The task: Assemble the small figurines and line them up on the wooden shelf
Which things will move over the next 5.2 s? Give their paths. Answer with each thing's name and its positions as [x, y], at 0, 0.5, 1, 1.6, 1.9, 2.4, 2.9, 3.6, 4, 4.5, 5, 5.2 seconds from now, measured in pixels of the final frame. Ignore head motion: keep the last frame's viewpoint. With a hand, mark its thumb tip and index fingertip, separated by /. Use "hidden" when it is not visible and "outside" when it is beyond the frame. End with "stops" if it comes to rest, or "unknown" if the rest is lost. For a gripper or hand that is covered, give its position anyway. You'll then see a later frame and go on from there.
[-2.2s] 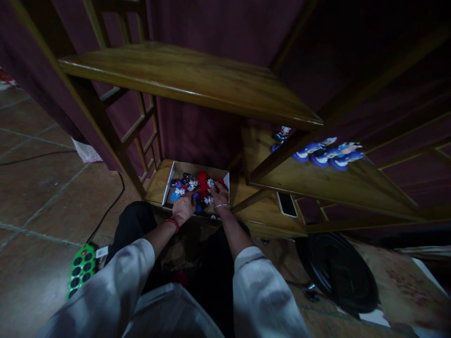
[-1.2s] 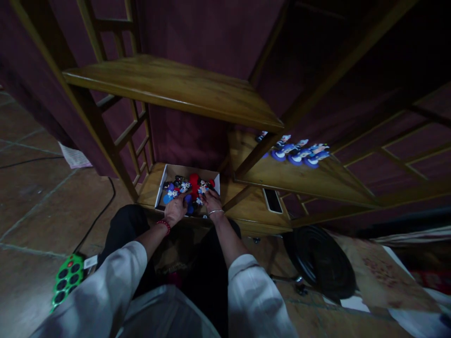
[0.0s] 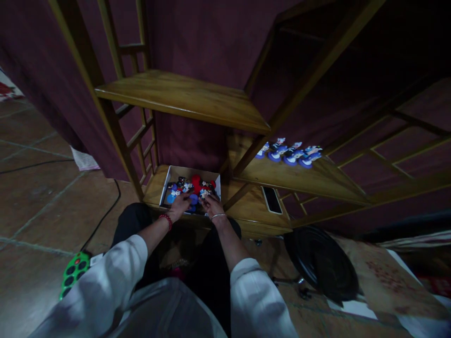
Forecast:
round purple figurine base: [194, 199] [192, 200] [193, 200] [196, 188] stops
left hand: [191, 200]/[192, 196] [190, 201]/[192, 198] [191, 202]/[192, 195] [190, 207]/[192, 200] [190, 207]/[192, 200] [186, 193]/[183, 187] [183, 192]/[186, 195] [185, 198]/[186, 195] [190, 208]/[191, 205] [189, 202]/[190, 201] [195, 208]/[195, 202] [197, 207]/[197, 202]

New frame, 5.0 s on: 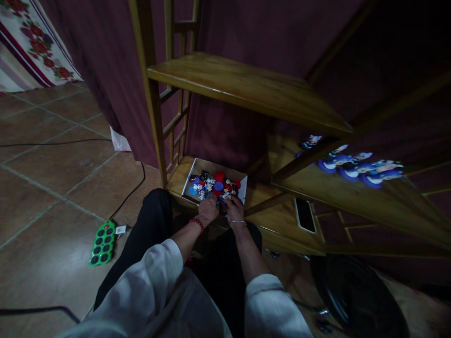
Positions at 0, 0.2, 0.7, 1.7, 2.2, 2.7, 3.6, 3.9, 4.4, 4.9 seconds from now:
white and blue duck figurine: [226, 197] [227, 197] [228, 197] [229, 201] [234, 197] [233, 192] [241, 190] stops
round blue figurine base: [216, 202] [219, 203] [217, 201] [214, 198] [219, 197] [217, 192] [225, 192] stops
right hand: [225, 197]/[227, 195] [226, 197]/[228, 195] [226, 196]/[229, 195] [232, 201]/[235, 200] [235, 200]/[237, 195] [232, 196]/[235, 188] [239, 195]/[242, 184] stops

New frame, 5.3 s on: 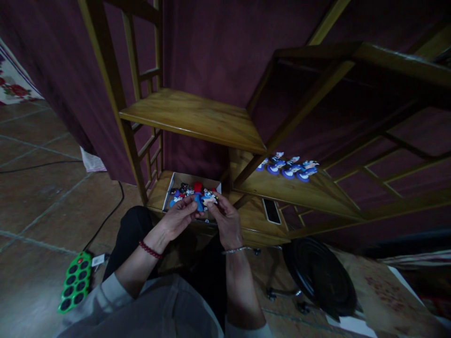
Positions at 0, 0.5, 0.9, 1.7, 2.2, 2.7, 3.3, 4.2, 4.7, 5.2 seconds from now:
left hand: [198, 204]/[200, 199] [198, 205]/[201, 199] [200, 207]/[199, 196] [204, 214]/[201, 195] [203, 212]/[199, 194] [203, 215]/[198, 195] [199, 210]/[196, 193] [201, 211]/[199, 191] stops

